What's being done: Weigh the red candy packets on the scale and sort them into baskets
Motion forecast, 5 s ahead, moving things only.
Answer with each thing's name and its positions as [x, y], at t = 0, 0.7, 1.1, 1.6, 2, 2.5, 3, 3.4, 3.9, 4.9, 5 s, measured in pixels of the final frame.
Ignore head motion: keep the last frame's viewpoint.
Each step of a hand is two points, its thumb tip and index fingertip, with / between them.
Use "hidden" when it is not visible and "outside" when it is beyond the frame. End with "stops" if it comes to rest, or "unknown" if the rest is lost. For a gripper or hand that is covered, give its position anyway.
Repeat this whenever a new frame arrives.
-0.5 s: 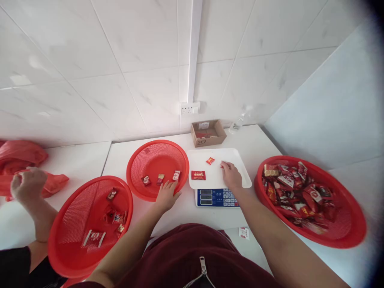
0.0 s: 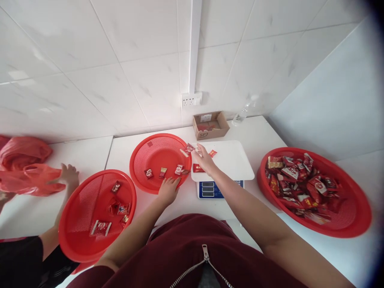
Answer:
red candy packet with white ends: [186, 151] [158, 157] stops
small dark red candy packet: [191, 147] [167, 163] stops
small orange candy packet: [212, 154] [204, 153] [200, 152] [168, 172] stops
flat red rectangular candy packet: [197, 168] [208, 158] [199, 159] [174, 165] stops
large red packet with gold emblem: hidden hidden hidden hidden hidden [312, 197] [330, 178] [319, 182] [307, 187] [280, 182] [280, 182]
handful of red candy packets: hidden hidden hidden hidden hidden hidden hidden hidden hidden [305, 196] [319, 194]
left hand: [178, 187]/[180, 178] [176, 187]/[180, 178] [176, 186]/[179, 178] [177, 180]/[177, 172] [198, 180]/[195, 169] [225, 186]/[224, 176] [235, 189]/[232, 179] [235, 193]/[235, 183] [222, 192]/[222, 183] [215, 190]/[215, 182] [217, 190]/[218, 182]
right hand: [193, 151]/[194, 144] [211, 159]/[206, 157] [199, 154]/[200, 149] [268, 172]/[266, 165] [276, 195]/[281, 188] [311, 192]/[311, 191] [352, 182]/[329, 178] [330, 186]/[329, 187] [307, 193]/[303, 195] [299, 195]/[299, 192] [309, 192]/[310, 189]

